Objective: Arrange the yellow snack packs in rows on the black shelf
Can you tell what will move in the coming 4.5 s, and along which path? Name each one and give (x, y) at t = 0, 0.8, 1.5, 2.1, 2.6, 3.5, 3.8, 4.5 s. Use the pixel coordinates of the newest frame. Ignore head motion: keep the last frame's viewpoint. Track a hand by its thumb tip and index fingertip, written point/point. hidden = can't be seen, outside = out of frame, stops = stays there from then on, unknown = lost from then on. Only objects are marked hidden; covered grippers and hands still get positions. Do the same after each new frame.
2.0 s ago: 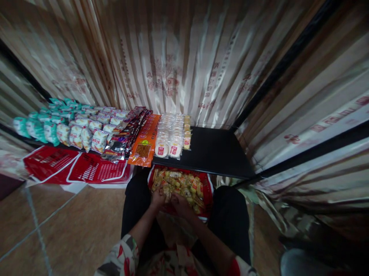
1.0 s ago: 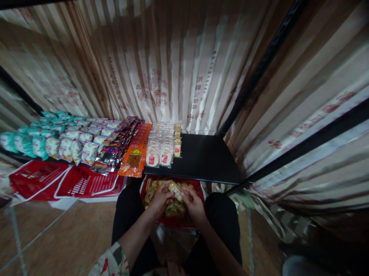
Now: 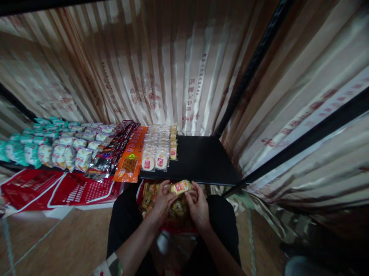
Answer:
yellow snack pack: (180, 187) (177, 163) (174, 157) stops
yellow snack pack: hidden hidden hidden hidden hidden (168, 197) (174, 195) (190, 186)
left hand: (176, 193)/(169, 183) (175, 177)/(176, 167) (175, 175)/(176, 162) (150, 198)/(152, 192) (148, 199)/(149, 193) (164, 198)/(163, 190) (171, 195)/(170, 187) (187, 192)/(183, 188)
right hand: (188, 192)/(190, 183) (179, 166)/(180, 159) (177, 159)/(178, 153) (165, 197)/(161, 196) (153, 197)/(149, 193) (172, 202)/(172, 201) (177, 201)/(179, 197) (195, 190)/(195, 180)

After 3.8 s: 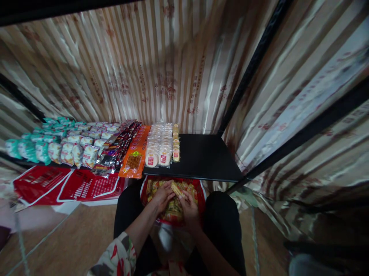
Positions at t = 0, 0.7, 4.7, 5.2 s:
yellow snack pack: (177, 190) (192, 181) (182, 130) (182, 130)
left hand: (174, 189)/(173, 182) (190, 186)/(186, 183) unknown
right hand: (180, 195)/(182, 192) (198, 184)/(198, 175) (174, 188)/(170, 180) (186, 192)/(185, 195)

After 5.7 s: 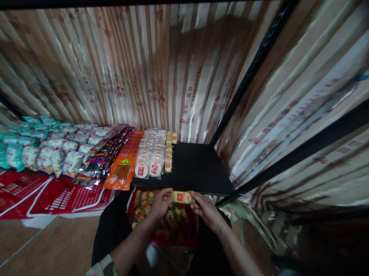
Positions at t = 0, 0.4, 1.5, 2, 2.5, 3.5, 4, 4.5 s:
yellow snack pack: (182, 197) (189, 182) (178, 139) (176, 138) (174, 140) stops
left hand: (177, 195)/(173, 191) (187, 187)/(182, 189) (184, 144)/(181, 142) unknown
right hand: (190, 192)/(189, 194) (191, 179)/(189, 178) (178, 142)/(179, 141) (177, 142)/(177, 143) (182, 158)/(181, 158) unknown

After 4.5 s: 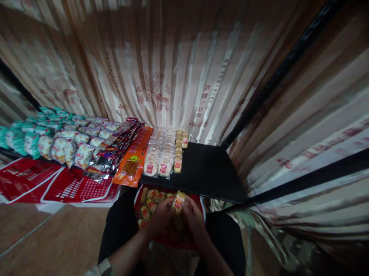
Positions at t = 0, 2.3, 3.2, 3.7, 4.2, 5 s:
yellow snack pack: (178, 202) (185, 144) stops
left hand: (176, 209)/(180, 202) (195, 178)/(194, 171) (148, 198)/(146, 194) unknown
right hand: (182, 203)/(182, 197) (193, 170)/(192, 166) (151, 191)/(149, 191) (153, 190)/(153, 189) (171, 204)/(170, 199) (199, 185)/(199, 182)

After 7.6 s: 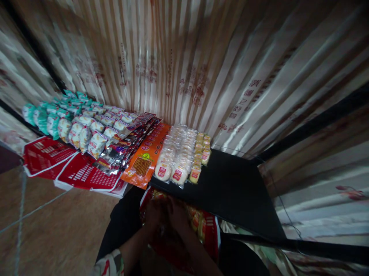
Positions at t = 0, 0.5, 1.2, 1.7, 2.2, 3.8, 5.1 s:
yellow snack pack: hidden hidden (165, 199) (187, 213) (215, 185) (206, 161) (206, 161)
right hand: (170, 205)/(166, 197) (166, 187)/(165, 183) (171, 204)/(168, 199) (190, 220)/(185, 212) (217, 191)/(214, 186) (209, 169)/(210, 163) (174, 211)/(171, 204)

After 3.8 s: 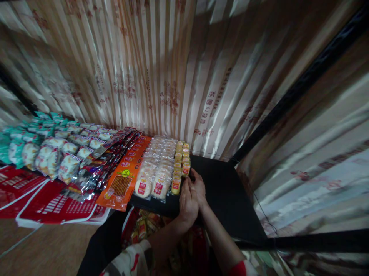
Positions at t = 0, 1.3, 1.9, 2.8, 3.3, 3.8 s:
yellow snack pack: hidden hidden (161, 235) (182, 224) (196, 192) (186, 175)
left hand: (192, 187)/(189, 178) (151, 232)/(154, 222) (152, 240)/(156, 222) (180, 233)/(181, 227) (186, 214)/(187, 200) (192, 199)/(189, 187)
right hand: (188, 176)/(190, 169) (160, 228)/(157, 221) (170, 236)/(167, 234) (189, 231)/(186, 225) (197, 198)/(197, 196) (188, 179)/(188, 175)

